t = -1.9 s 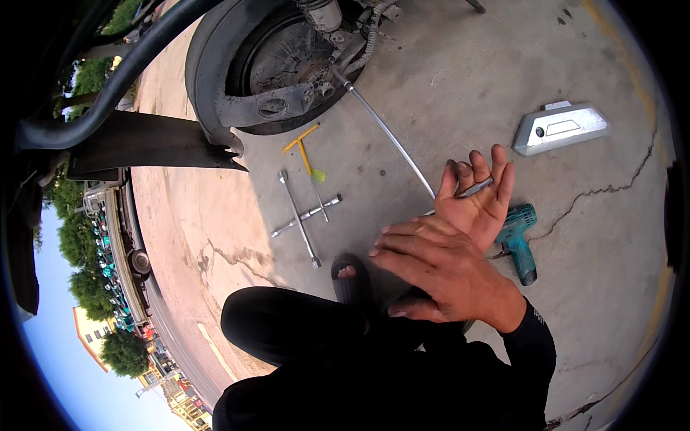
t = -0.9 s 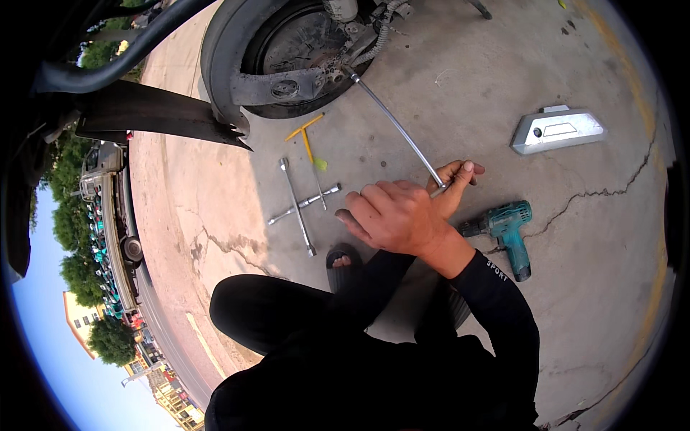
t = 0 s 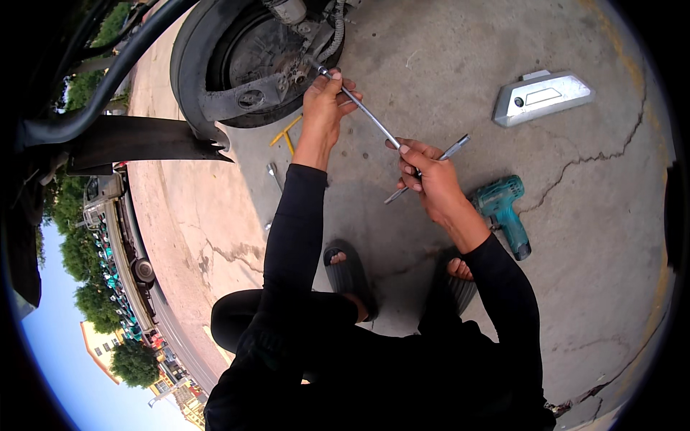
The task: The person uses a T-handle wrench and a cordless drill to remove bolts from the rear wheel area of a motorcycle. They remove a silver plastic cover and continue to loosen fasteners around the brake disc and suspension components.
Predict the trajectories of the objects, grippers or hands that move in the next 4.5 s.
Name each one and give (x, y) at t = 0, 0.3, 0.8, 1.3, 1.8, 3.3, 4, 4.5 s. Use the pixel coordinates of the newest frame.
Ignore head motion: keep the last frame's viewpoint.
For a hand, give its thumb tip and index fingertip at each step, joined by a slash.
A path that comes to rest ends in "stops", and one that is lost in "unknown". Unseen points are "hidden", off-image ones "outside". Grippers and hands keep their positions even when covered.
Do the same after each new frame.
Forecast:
left hand: (337, 73)/(342, 74) (339, 74)/(339, 76) (334, 69)/(340, 76) (338, 87)/(352, 94) (344, 82)/(363, 90) (336, 74)/(363, 82) (350, 73)/(367, 79) (349, 71)/(364, 76)
right hand: (404, 148)/(389, 147) (411, 145)/(391, 145) (403, 141)/(387, 139) (442, 166)/(472, 126) (399, 161)/(406, 162) (395, 168)/(396, 165) (400, 169)/(396, 163) (439, 167)/(472, 131)

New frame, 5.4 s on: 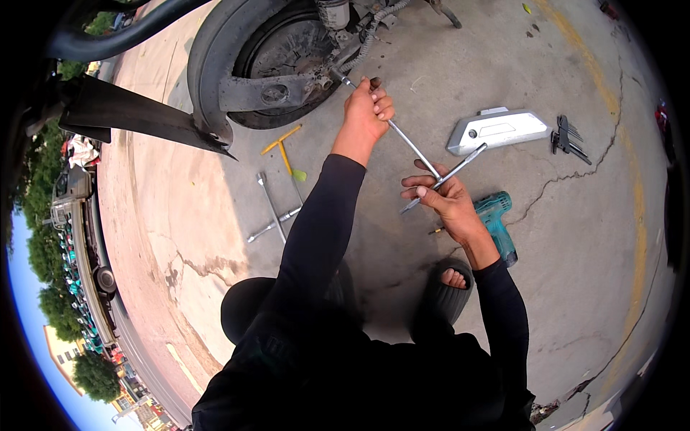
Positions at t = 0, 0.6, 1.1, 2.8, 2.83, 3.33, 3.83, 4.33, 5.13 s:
silver T-handle socket wrench: (403, 136) (399, 130) (407, 133) (385, 118) (385, 115) (387, 118) (387, 121) (491, 211) (535, 204)
left hand: (365, 77)/(377, 83) (352, 74)/(361, 77) (348, 73)/(356, 78) (343, 80)/(348, 68) (343, 80)/(347, 68) (341, 76)/(344, 66) (340, 76)/(345, 67) (431, 130)/(427, 138) (462, 211)/(463, 191)
right hand: (424, 191)/(421, 168) (434, 186)/(429, 160) (439, 193)/(426, 173) (423, 163)/(428, 164) (422, 159)/(430, 159) (424, 148)/(430, 147) (426, 155)/(428, 149) (496, 240)/(500, 241) (544, 148)/(558, 144)

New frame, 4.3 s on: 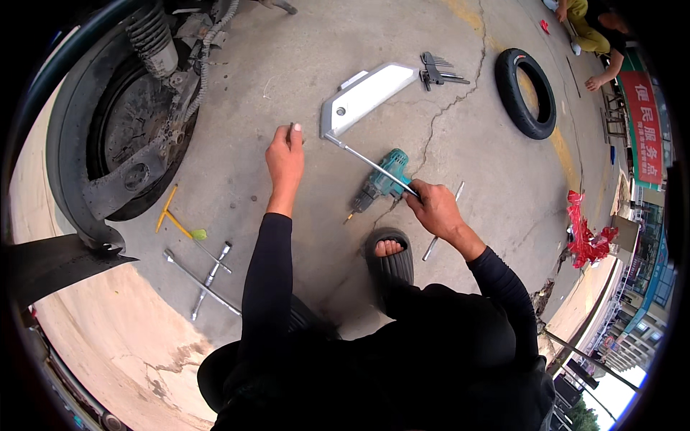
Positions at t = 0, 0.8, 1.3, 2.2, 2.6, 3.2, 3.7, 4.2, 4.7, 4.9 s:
silver T-handle socket wrench: (388, 175) (427, 144) stops
hex key set in black holder: (436, 71) (427, 70) (463, 106) (374, 215) (395, 175) (405, 127) stops
long L-shaped hex key: hidden hidden hidden hidden (492, 107) (274, 175) (172, 177) stops
left hand: (295, 128)/(295, 136) (361, 185)/(352, 167) (409, 144)/(391, 110) (363, 196)/(359, 208) (386, 160)/(383, 169) (246, 200)/(225, 181) (169, 191)/(166, 195) (166, 192)/(164, 193) (161, 191)/(160, 194) (162, 185)/(159, 197)
right hand: (406, 196)/(411, 194) (413, 87)/(426, 76) (493, 102)/(474, 101) (378, 183)/(382, 178) (520, 113)/(510, 110) (283, 128)/(289, 135) (174, 156)/(173, 172) stops

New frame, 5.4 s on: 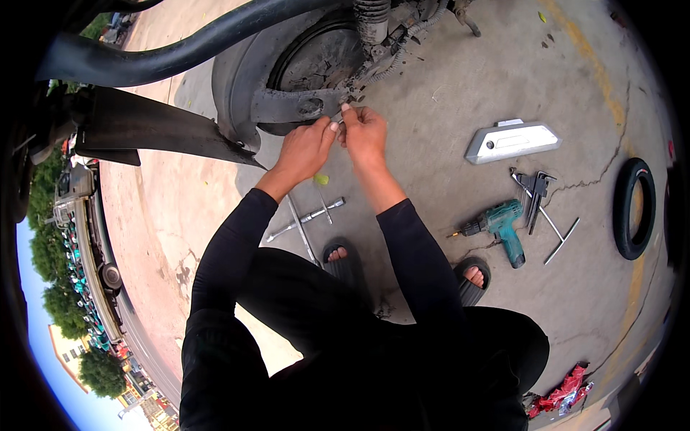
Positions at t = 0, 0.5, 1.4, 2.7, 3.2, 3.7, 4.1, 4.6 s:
long L-shaped hex key: (339, 123) (357, 120) (342, 134) (368, 107) (352, 139) (341, 162) (347, 177) (358, 170)
left hand: (333, 128)/(330, 134) (364, 125)/(358, 127) (280, 140)/(281, 135) (309, 105)/(317, 118) (298, 106)/(307, 122) (334, 172)/(330, 162) (337, 179)/(338, 173) (348, 175)/(351, 166)
right hand: (343, 110)/(341, 120) (377, 128)/(366, 131) (333, 151)/(333, 147) (379, 104)/(367, 100) (349, 127)/(341, 121) (402, 172)/(397, 173) (393, 190)/(388, 191) (389, 191)/(385, 192)

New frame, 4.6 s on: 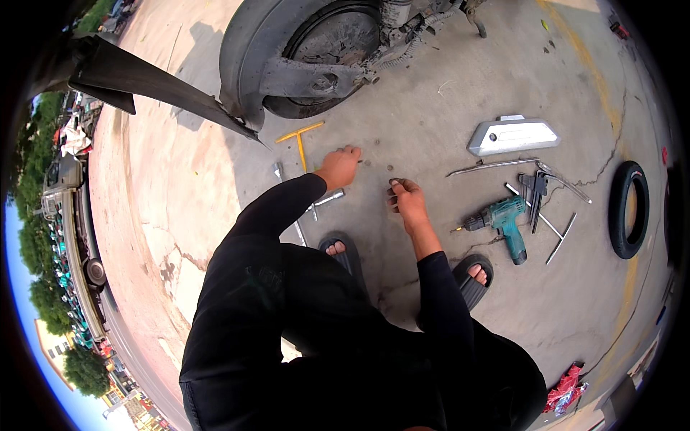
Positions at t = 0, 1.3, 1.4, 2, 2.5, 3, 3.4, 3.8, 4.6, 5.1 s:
long L-shaped hex key: (359, 162) (379, 110) (377, 109) (382, 109) (384, 113) (383, 114) (380, 115) (385, 111) (388, 115) (404, 112)
left hand: (348, 166)/(352, 157) (365, 93)/(373, 92) (364, 93)/(371, 92) (366, 90)/(369, 88) (364, 87)/(367, 86) (360, 87)/(366, 88) (361, 88)/(365, 90) (369, 87)/(375, 90) (373, 88)/(378, 94) (382, 85)/(392, 91)
right hand: (393, 181)/(388, 183) (391, 121)/(376, 127) (391, 119)/(375, 127) (402, 124)/(403, 127) (396, 133)/(395, 124) (400, 123)/(404, 117) (394, 130)/(392, 124) (396, 128)/(399, 118) (402, 131)/(388, 125) (431, 115)/(404, 115)

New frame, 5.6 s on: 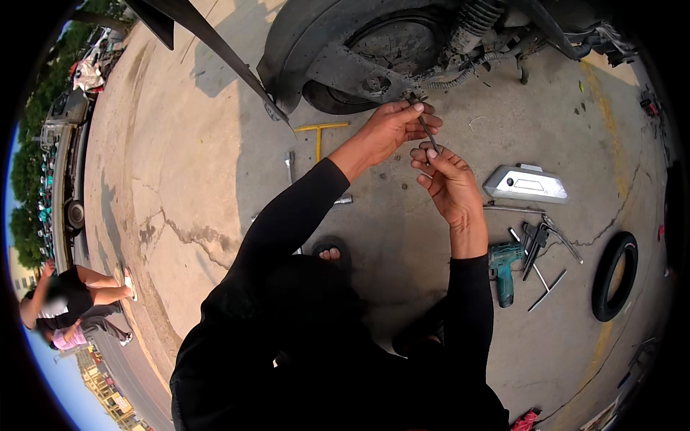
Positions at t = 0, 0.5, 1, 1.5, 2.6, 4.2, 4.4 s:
long L-shaped hex key: (428, 133) (425, 139) (426, 141) (417, 125) (520, 241) hidden hidden
chrome four-way cross wrench: (292, 203) (292, 203) (292, 203) (292, 203) (292, 203) (278, 228) (309, 233)
left hand: (422, 106)/(429, 114) (417, 105)/(432, 109) (416, 107)/(428, 110) (408, 100)/(417, 108) (512, 222)/(508, 232) (274, 237)/(267, 218) (301, 243)/(295, 220)
right hand: (433, 152)/(422, 149) (447, 152)/(425, 143) (453, 143)/(437, 141) (434, 161)/(437, 152) (518, 296)/(530, 291) (503, 270)/(512, 252) (443, 279)/(443, 266)

